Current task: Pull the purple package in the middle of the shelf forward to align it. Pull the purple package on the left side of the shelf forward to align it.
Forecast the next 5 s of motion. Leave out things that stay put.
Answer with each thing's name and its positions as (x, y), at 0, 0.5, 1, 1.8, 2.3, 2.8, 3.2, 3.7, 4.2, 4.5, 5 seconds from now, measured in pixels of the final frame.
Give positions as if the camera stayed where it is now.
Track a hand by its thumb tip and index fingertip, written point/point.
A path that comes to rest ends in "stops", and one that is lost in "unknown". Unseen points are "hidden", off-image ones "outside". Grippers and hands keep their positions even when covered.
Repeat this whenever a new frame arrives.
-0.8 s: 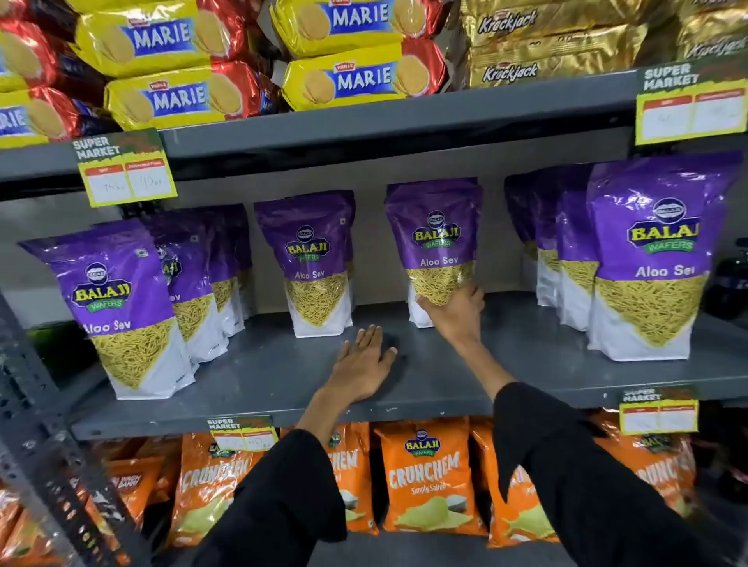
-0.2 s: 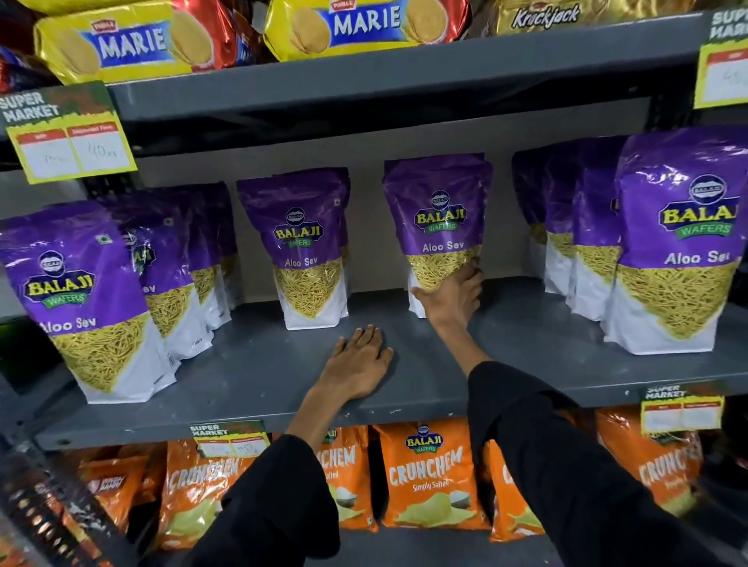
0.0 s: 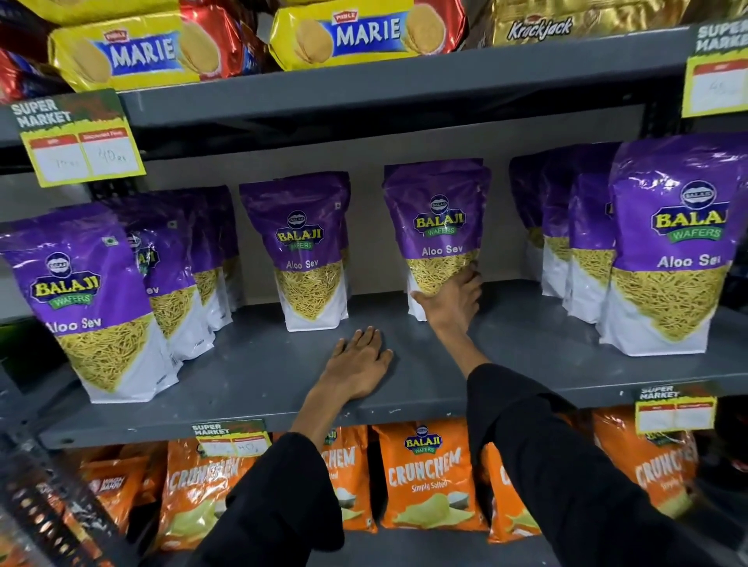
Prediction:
purple Balaji Aloo Sev pouch: (439, 241) (447, 252) (466, 270) (476, 278) (469, 271) (461, 264) stops
left hand: (388, 349)/(377, 327) (389, 349)/(377, 328) (391, 351)/(378, 331) (396, 362)/(386, 344) (389, 359)/(379, 339) (390, 359)/(377, 336) (389, 359)/(378, 339) (390, 357)/(377, 337) (334, 357)/(328, 337) (257, 353)/(256, 333) (241, 361)/(244, 344)
right hand: (411, 297)/(476, 268) (415, 314)/(489, 279) (430, 346)/(517, 308) (449, 354)/(535, 319) (439, 347)/(519, 311) (433, 335)/(507, 302) (434, 338)/(508, 304) (428, 338)/(506, 304) (378, 343)/(384, 331) (291, 315)/(332, 293) (273, 316)/(341, 288)

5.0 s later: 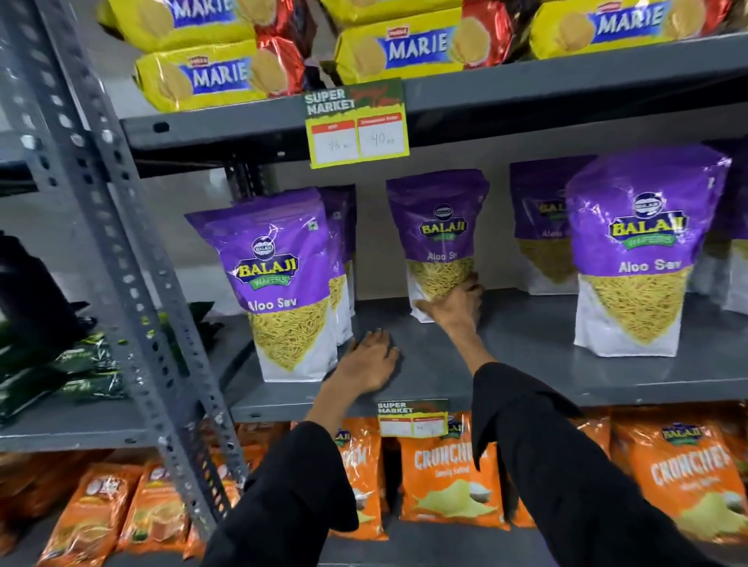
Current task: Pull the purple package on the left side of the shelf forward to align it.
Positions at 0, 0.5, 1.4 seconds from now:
purple Balaji Aloo Sev pouch: (441, 246) (441, 249) (455, 269)
right hand: (413, 306)/(477, 280) (416, 314)/(474, 285) (426, 347)/(496, 302)

